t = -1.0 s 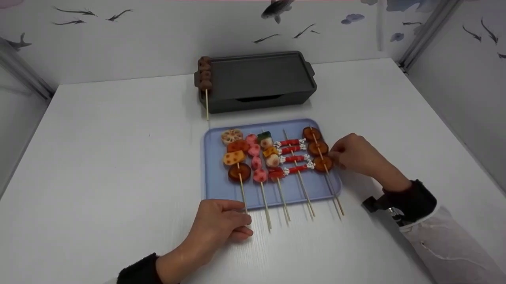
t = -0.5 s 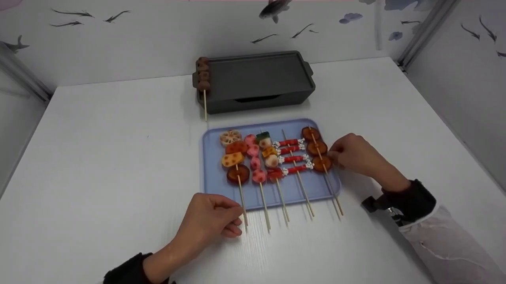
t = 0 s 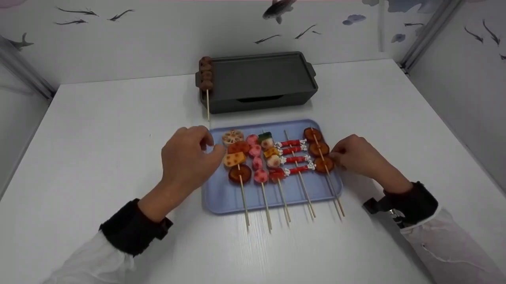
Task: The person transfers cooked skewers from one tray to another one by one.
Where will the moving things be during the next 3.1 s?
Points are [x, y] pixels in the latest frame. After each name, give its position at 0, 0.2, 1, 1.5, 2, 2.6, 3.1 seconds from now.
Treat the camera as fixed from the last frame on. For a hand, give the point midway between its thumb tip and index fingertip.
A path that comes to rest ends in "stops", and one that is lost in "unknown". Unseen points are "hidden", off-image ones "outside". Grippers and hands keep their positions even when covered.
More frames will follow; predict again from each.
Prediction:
brown meatball skewer: [207, 85] [207, 85] [208, 85] [207, 81] [198, 79] [205, 135] [214, 172]
left hand: [219, 147] [214, 120] [217, 110] [215, 101] [209, 108] [216, 169] [225, 204]

